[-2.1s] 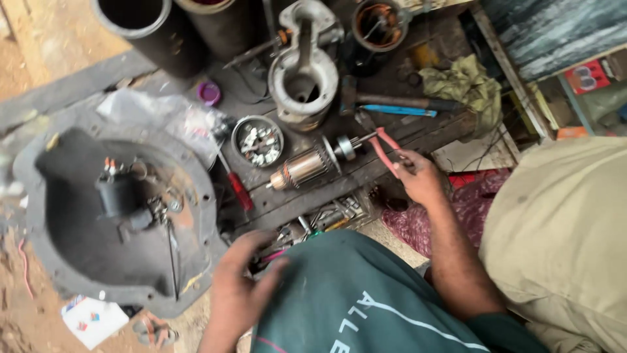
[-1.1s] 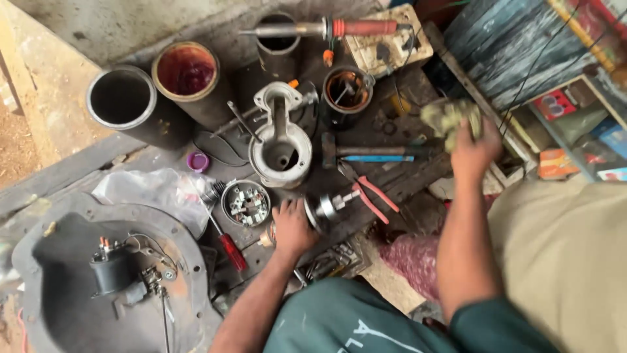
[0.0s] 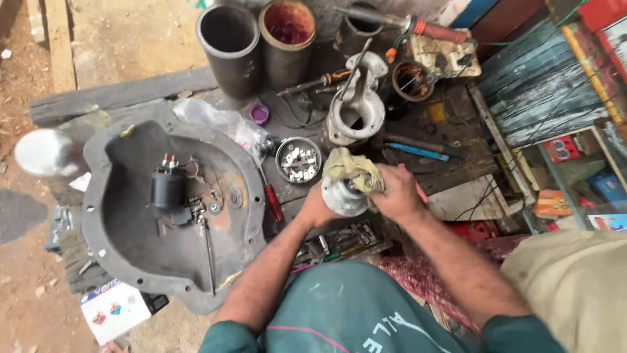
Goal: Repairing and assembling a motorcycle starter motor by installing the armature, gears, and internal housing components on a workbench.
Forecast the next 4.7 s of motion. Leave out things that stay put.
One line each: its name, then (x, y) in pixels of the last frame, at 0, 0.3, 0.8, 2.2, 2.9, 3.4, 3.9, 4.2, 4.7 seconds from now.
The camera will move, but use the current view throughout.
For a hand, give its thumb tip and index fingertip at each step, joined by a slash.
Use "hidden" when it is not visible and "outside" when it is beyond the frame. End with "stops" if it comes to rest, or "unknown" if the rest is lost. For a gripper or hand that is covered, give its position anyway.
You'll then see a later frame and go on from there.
starter armature with round silver plate: (343, 197) (339, 194) (342, 203) (324, 189) (335, 190) (336, 191) (340, 191) (345, 194) (340, 198)
olive-green rag: (355, 171) (387, 161) (431, 159) (551, 131) stops
left hand: (352, 215)/(349, 177) (352, 216)/(345, 176) (353, 223)/(346, 184) (327, 208)/(324, 182) (338, 210)/(333, 182) (338, 209)/(333, 179) (344, 210)/(337, 180) (350, 213)/(343, 181) (344, 216)/(336, 182)
right hand: (370, 187)/(371, 168) (400, 169)/(396, 162) (452, 141)/(440, 132) (487, 167)/(450, 155) (475, 163)/(461, 149) (440, 168)/(416, 162) (410, 199)/(395, 189) (405, 195)/(389, 191) (446, 195)/(430, 184)

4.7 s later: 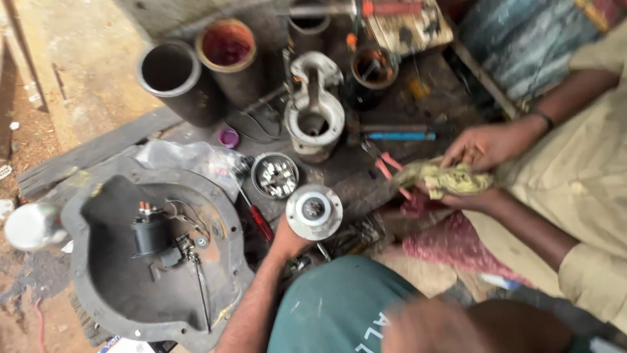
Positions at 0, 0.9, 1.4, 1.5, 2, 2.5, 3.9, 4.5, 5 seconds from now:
red-handled pliers: (385, 162) (385, 162) (385, 162) (385, 162) (385, 162) (385, 162) (381, 166) (398, 171) (353, 276)
thin metal snap ring: hidden hidden (363, 211) (362, 213) (366, 199) (334, 208) (322, 208) hidden hidden
left hand: (326, 227)/(314, 194) (330, 232)/(315, 198) (326, 233)/(315, 198) (325, 231)/(314, 198) (329, 233)/(314, 195) (332, 236)/(317, 198) (327, 242)/(306, 198) (285, 274)/(274, 244) (310, 325)/(293, 287)
right hand: (441, 179)/(421, 171) (321, 220)/(314, 202) (372, 207)/(355, 191) (368, 215)/(355, 195) (365, 204)/(359, 195) (336, 212)/(334, 201) (377, 160)/(387, 153) (384, 166)/(395, 155) (339, 302)/(347, 253)

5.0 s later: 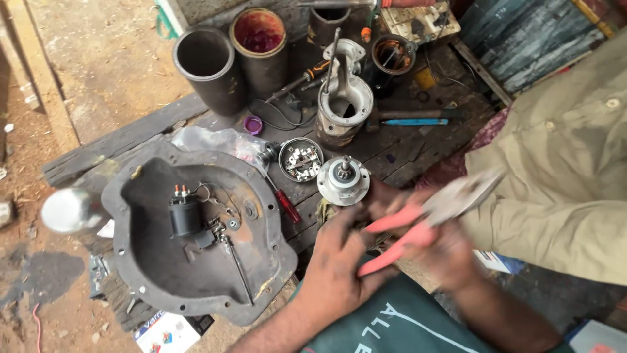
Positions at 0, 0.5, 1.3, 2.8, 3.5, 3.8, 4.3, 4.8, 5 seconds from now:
red-handled pliers: (423, 218) (288, 272) (275, 256) (264, 238) (282, 227) (300, 209) (315, 191) (318, 185) (319, 186)
hammer with blue-marked head: (397, 115) (397, 115) (397, 115) (395, 118) (431, 179) (437, 190) (415, 191) (406, 180) (406, 181)
left hand: (379, 270)/(366, 231) (305, 302)/(298, 285) (277, 296)/(271, 274) (280, 277)/(278, 259) (277, 269)/(272, 248) (268, 247)/(279, 218) (276, 217)/(293, 197) (281, 208)/(298, 181) (279, 208)/(298, 182)
right hand: (419, 235)/(417, 198) (358, 173)/(344, 139) (359, 204)/(356, 189) (401, 133)/(403, 120) (422, 182)/(424, 184) (444, 217)/(454, 192) (381, 197)/(383, 181) (371, 187)/(373, 173) (371, 187)/(375, 171)

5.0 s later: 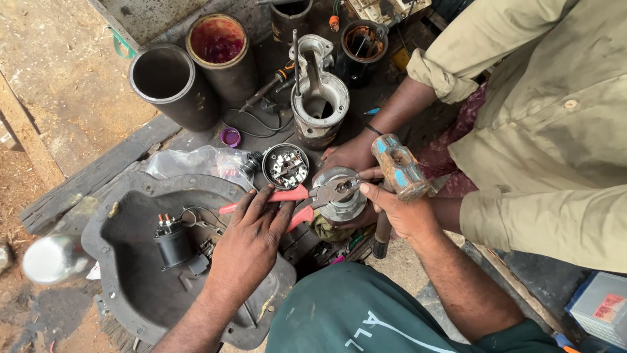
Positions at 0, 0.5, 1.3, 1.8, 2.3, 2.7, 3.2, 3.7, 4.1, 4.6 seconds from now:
left hand: (270, 230)/(285, 200) (274, 230)/(285, 200) (273, 231)/(282, 199) (273, 230)/(283, 200) (271, 230)/(283, 199) (268, 233)/(282, 197) (275, 227)/(283, 198) (274, 222)/(284, 189) stops

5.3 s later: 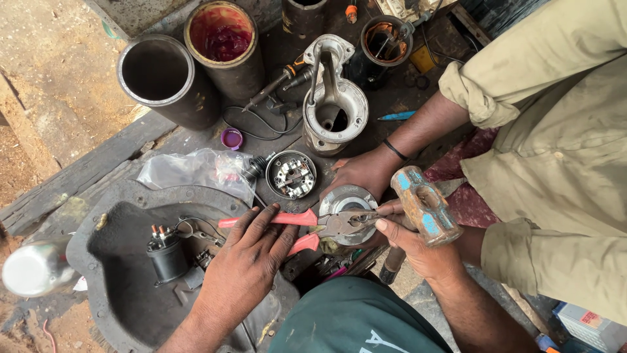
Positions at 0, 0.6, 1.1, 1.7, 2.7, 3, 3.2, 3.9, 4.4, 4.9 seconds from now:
red-handled pliers: (317, 227) (318, 226) (317, 227) (318, 228) (318, 229) (316, 231) (313, 235) (309, 236) (309, 238) (303, 241)
hammer with blue-marked head: (424, 208) (424, 208) (424, 210) (425, 211) (424, 212) (439, 229) (419, 250) (475, 255) (426, 235) (351, 275)
left hand: (276, 255)/(291, 221) (276, 254)/(291, 221) (277, 255)/(291, 222) (282, 256)/(291, 224) (277, 260)/(288, 228) (277, 265)/(285, 232) (277, 270)/(283, 239) (275, 270)/(279, 245) (270, 273)/(280, 243) (274, 270)/(283, 244)
right hand: (381, 223)/(385, 206) (381, 225)/(385, 208) (381, 224)/(387, 204) (381, 226)/(386, 209) (387, 230)/(391, 206) (430, 245)/(423, 241) (418, 261)/(417, 233) (444, 260)/(432, 240) (412, 243)/(416, 243) (356, 267)/(379, 250)

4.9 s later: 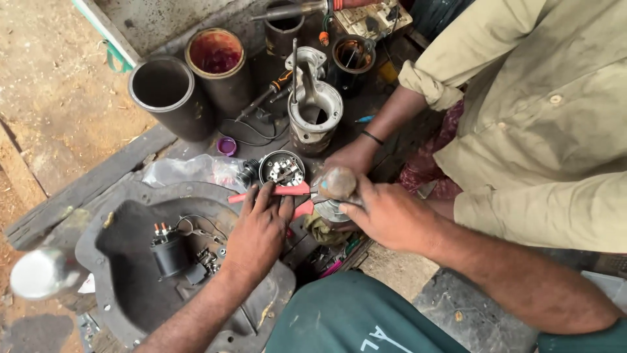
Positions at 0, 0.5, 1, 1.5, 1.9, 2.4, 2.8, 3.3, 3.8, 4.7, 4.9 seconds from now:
red-handled pliers: (302, 195) (310, 190) (252, 230) (247, 277) (326, 246) (402, 224) (390, 234) (371, 231) (359, 221) stops
hammer with blue-marked head: (341, 184) (431, 176) (406, 141) (415, 146) (425, 152) stops
left hand: (279, 223)/(285, 199) (278, 216)/(291, 189) (261, 269)/(256, 244) (264, 307)/(252, 281) (328, 294)/(323, 273) (310, 221)/(295, 201) (309, 200)/(312, 185) (326, 210)/(331, 198) (321, 208)/(322, 199) (329, 221)/(325, 201) (329, 221)/(324, 201)
right hand: (347, 204)/(366, 194) (422, 195)/(413, 194) (396, 112)/(394, 117) (371, 143)/(374, 147) (382, 177)/(383, 175) (403, 232)/(387, 215) (382, 266)/(382, 248) (378, 263)/(376, 230) (369, 251)/(369, 216) (372, 250)/(373, 219) (376, 247)/(372, 218)

